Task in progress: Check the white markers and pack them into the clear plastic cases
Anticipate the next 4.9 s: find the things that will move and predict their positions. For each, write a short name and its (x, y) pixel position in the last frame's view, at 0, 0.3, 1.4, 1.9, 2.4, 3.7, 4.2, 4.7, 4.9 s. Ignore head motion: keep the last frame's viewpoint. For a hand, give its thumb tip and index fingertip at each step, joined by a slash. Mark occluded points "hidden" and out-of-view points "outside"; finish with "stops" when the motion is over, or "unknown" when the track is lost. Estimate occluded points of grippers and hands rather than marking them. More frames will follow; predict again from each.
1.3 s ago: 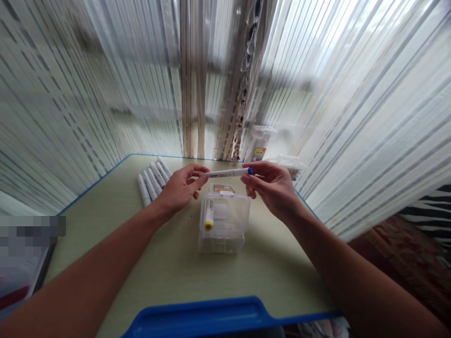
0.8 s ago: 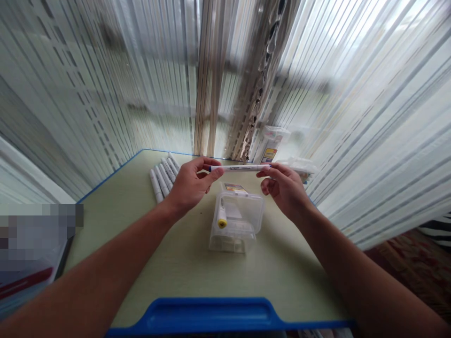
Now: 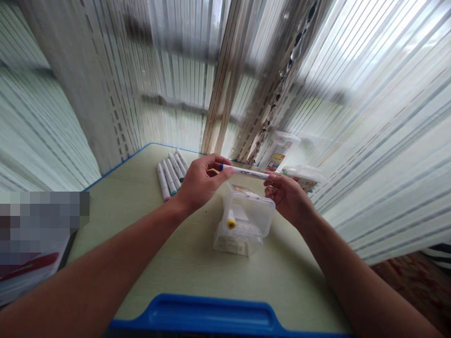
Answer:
white marker with blue ends: (247, 173) (249, 172) (259, 172) (264, 203) (272, 249) (237, 217) stops
left hand: (238, 171)/(233, 168) (236, 171)/(232, 171) (227, 165)/(229, 173) (234, 180)/(239, 187) (235, 181)/(241, 188) (234, 180)/(239, 188) (214, 175)/(221, 175) (177, 162)/(187, 154) (163, 166)/(164, 157)
right hand: (269, 177)/(266, 174) (270, 177)/(268, 172) (278, 174)/(278, 172) unknown

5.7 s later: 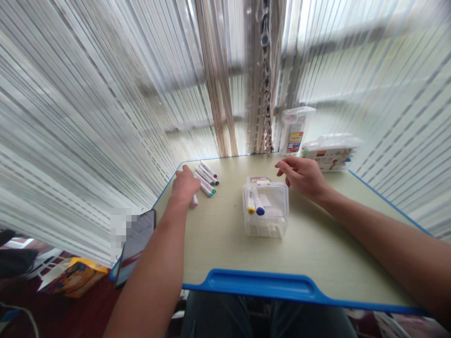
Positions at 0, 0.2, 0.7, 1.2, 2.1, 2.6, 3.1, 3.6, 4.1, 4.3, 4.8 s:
white marker with pink ends: (192, 193) (204, 175) (238, 166) (248, 167) (253, 168) (252, 168) (254, 166) (256, 168) stops
left hand: (193, 181)/(189, 172) (202, 166)/(197, 153) (228, 163)/(222, 159) (234, 163)/(238, 164) (236, 161)/(241, 169) (237, 167)/(239, 169) (239, 169)/(240, 166) (246, 170)/(246, 168) (245, 168)/(245, 170) (242, 166)/(244, 170) (245, 168)/(247, 169)
right hand: (278, 164)/(277, 172) (278, 164)/(277, 172) (278, 158)/(271, 163) (270, 166)/(269, 164) (276, 158)/(277, 164) (271, 163)/(274, 165) (273, 165)/(272, 161) (271, 167)/(272, 163) (271, 167)/(272, 166) (269, 171)/(270, 166) (272, 163)/(270, 166)

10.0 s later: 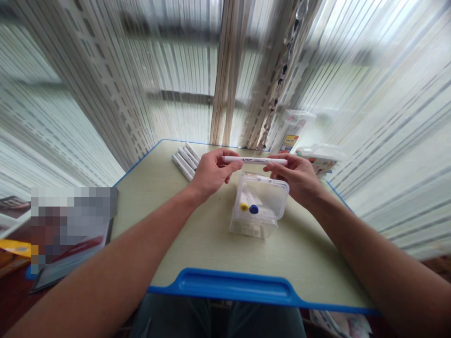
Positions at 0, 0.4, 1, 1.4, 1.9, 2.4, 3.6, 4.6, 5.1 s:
left hand: (245, 164)/(241, 159) (240, 157)/(239, 161) (246, 160)/(240, 162) (245, 163)/(241, 156) (237, 153)/(241, 156) (230, 148)/(236, 150) (243, 163)/(241, 161) (239, 156)/(240, 157) (242, 156)/(239, 159)
right hand: (267, 167)/(268, 160) (271, 161)/(271, 163) (271, 162)/(271, 163) (270, 164)/(270, 158) (275, 157)/(271, 158) (281, 152)/(273, 152) (270, 162)/(271, 162) (275, 157)/(272, 158) (277, 155)/(270, 157)

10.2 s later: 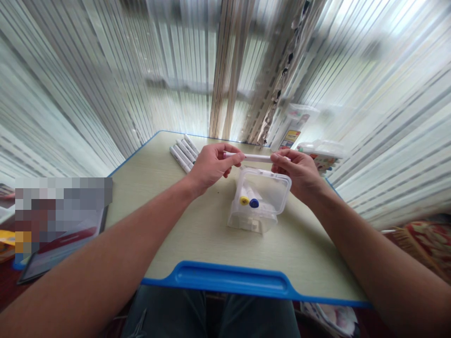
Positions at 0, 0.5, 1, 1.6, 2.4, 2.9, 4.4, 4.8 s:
left hand: (247, 157)/(243, 157) (230, 145)/(238, 148) (245, 158)/(239, 157) (233, 148)/(238, 150) (235, 149)/(238, 150) (238, 150)/(238, 149) (248, 154)/(241, 156) (236, 144)/(239, 150)
right hand: (272, 157)/(275, 160) (283, 148)/(273, 149) (270, 158)/(272, 158) (279, 150)/(273, 151) (280, 150)/(273, 149) (276, 151)/(275, 152) (272, 156)/(273, 158) (282, 148)/(273, 149)

